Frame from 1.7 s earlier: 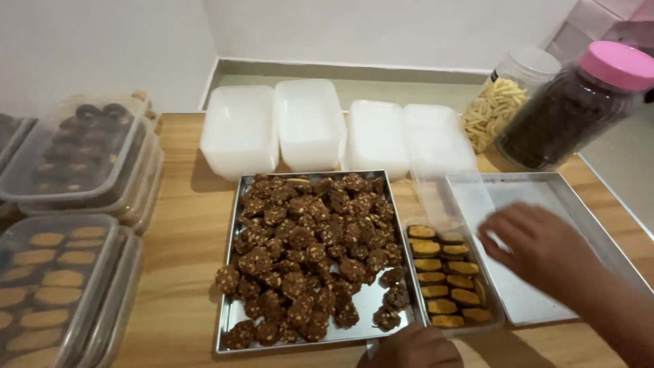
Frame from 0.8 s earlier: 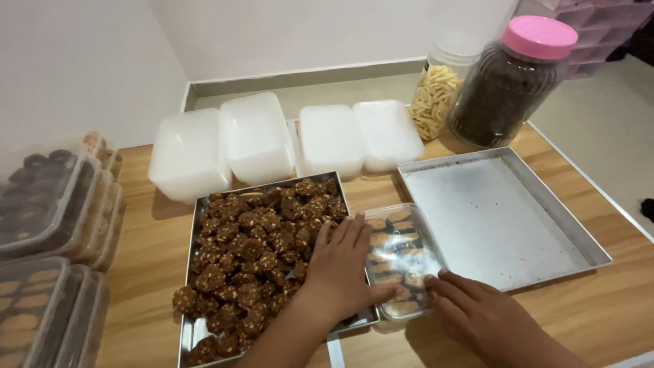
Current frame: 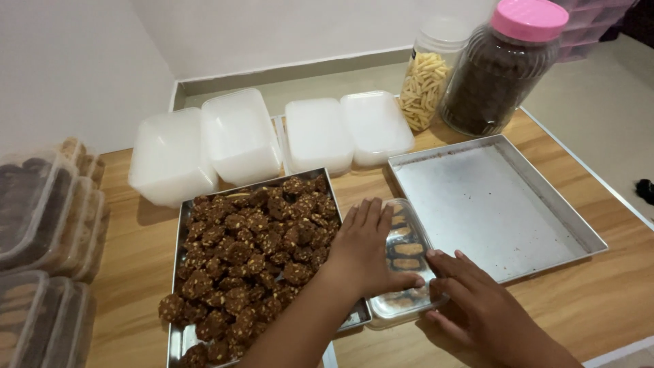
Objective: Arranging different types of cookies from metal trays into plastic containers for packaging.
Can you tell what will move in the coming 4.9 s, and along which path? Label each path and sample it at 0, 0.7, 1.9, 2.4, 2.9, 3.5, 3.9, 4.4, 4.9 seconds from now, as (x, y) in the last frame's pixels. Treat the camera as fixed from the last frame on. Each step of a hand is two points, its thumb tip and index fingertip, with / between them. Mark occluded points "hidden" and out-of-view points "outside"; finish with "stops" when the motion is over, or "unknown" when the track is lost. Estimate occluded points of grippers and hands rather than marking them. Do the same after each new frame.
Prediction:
clear container of chocolate-dipped oblong cookies: (401, 266) (397, 268) (403, 274) (402, 274) (404, 273) (398, 277) (400, 279) (407, 278) (417, 290)
clear plastic lid: (401, 260) (397, 263) (403, 270) (402, 269) (404, 268) (399, 273) (400, 274) (407, 273) (418, 286)
left hand: (425, 282)/(390, 205) (446, 275)/(407, 202) (423, 245)/(407, 208) (421, 242)/(407, 208) (422, 247)/(405, 210) (424, 250)/(406, 212) (424, 248)/(408, 211) (424, 250)/(402, 211) (380, 227)/(382, 240)
right hand: (422, 319)/(430, 293) (429, 314)/(429, 275) (434, 329)/(446, 299) (430, 314)/(428, 247) outside/(392, 332) (427, 344)/(430, 280) (433, 302)/(423, 246) (414, 249)/(407, 208) (471, 312)/(474, 303)

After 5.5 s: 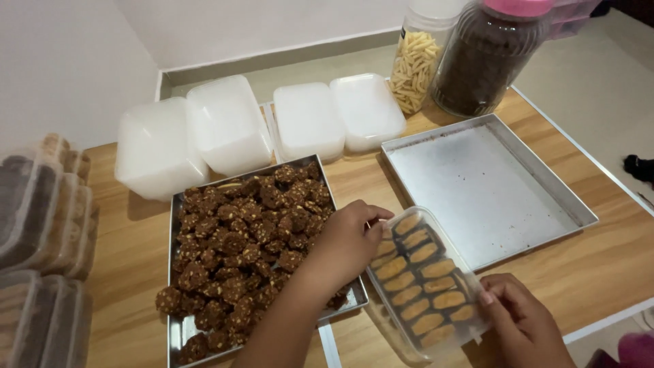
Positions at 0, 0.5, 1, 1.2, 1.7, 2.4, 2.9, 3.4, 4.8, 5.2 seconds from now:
clear container of chocolate-dipped oblong cookies: (421, 286) (442, 209) (415, 202) (414, 200) (388, 205) (351, 203) (76, 351) outside outside outside
clear plastic lid: (424, 280) (446, 195) (416, 179) (415, 179) (391, 183) (350, 198) (71, 347) outside outside outside
left hand: (379, 223)/(392, 218) (312, 197)/(351, 162) (336, 264)/(313, 185) (324, 259)/(298, 196) (284, 225)/(260, 176) (326, 253)/(324, 214) outside outside outside outside
right hand: (487, 292)/(482, 307) (473, 164)/(452, 156) (425, 147)/(404, 152) (427, 145)/(403, 150) (439, 152)/(402, 149) (395, 174)/(387, 146) unknown

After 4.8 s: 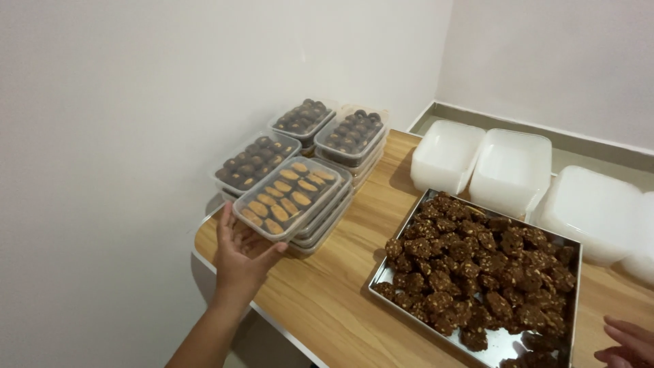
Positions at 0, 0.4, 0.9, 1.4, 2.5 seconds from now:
clear container of chocolate-dipped oblong cookies: (288, 200) (289, 201) (293, 198) (301, 191) (305, 188)
clear plastic lid: (288, 195) (289, 196) (293, 193) (301, 186) (305, 183)
left hand: (284, 242)/(226, 202) (290, 245)/(239, 201) (292, 237)/(245, 200) (301, 227)/(253, 192) (323, 263)/(290, 223)
right hand: (610, 361)/(607, 326) (601, 362)/(598, 328) (593, 360)/(589, 326) (587, 353)/(579, 332) (590, 359)/(579, 331)

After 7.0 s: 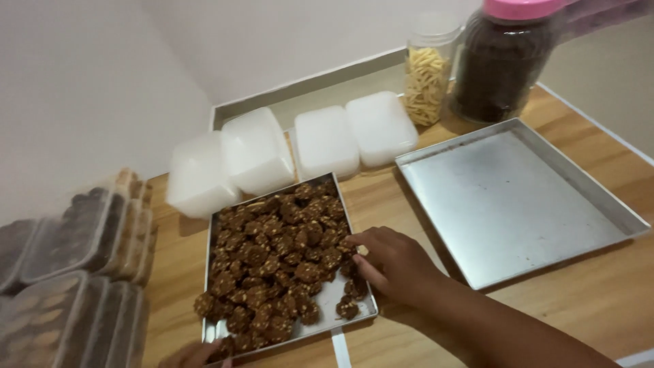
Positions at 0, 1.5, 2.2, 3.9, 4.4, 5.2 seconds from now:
clear plastic container: hidden (241, 168) (377, 214) (409, 250) (390, 246) (390, 246)
round chocolate nut cookie: hidden (348, 268) (348, 268) (348, 268) (348, 268) (364, 222)
left hand: (230, 363)/(224, 339) (236, 156)/(232, 156) (393, 253)/(381, 254) unknown
right hand: (356, 260)/(347, 241) (358, 254)/(347, 239) (444, 236)/(462, 171) (407, 214)/(411, 211) (371, 268)/(360, 254) (382, 230)/(367, 220)

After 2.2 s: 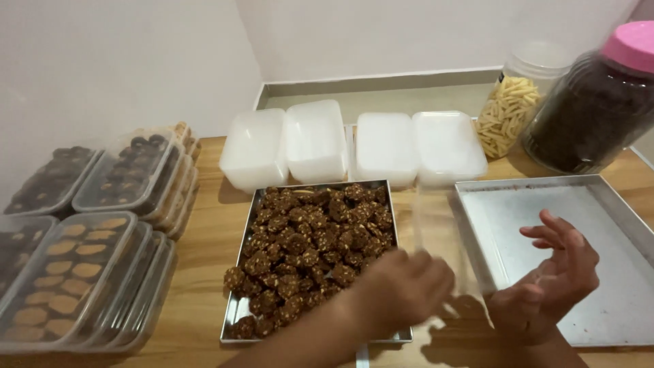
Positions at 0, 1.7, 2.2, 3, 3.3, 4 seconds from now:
clear plastic container: (441, 240) (451, 283) (441, 277) stops
round chocolate nut cookie: (386, 284) (386, 284) (386, 284) (417, 242) (426, 242) (418, 246)
right hand: (535, 289)/(565, 222) (461, 246)/(464, 244) (412, 292)/(405, 274) (436, 256)/(421, 241) (437, 247)/(432, 244) (434, 254)/(429, 250)

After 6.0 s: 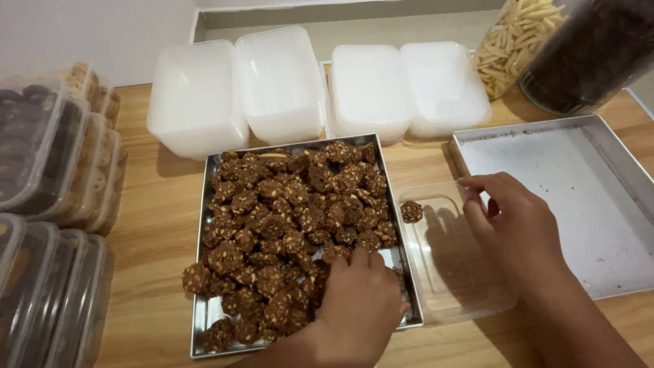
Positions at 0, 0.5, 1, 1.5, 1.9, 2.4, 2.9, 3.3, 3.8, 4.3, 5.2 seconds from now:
round chocolate nut cookie: hidden hidden (438, 265) (428, 272) (451, 207) (438, 211) (433, 211) stops
left hand: (408, 306)/(378, 287) (392, 286)/(382, 277) (429, 265)/(419, 292) (427, 250)/(427, 290) (426, 279)/(397, 275) (373, 301)/(372, 296) (374, 302)/(374, 302) (366, 303)/(371, 303) (372, 305)/(375, 305) (379, 285)/(386, 275) (434, 271)/(407, 255)
right hand: (477, 204)/(461, 188) (468, 204)/(454, 189) (468, 285)/(456, 240) (424, 275)/(435, 262) (449, 220)/(455, 200) (440, 226)/(443, 213) (438, 222)/(436, 211) (436, 223)/(433, 207) (438, 224)/(430, 205) (446, 212)/(434, 201) (422, 262)/(423, 232)

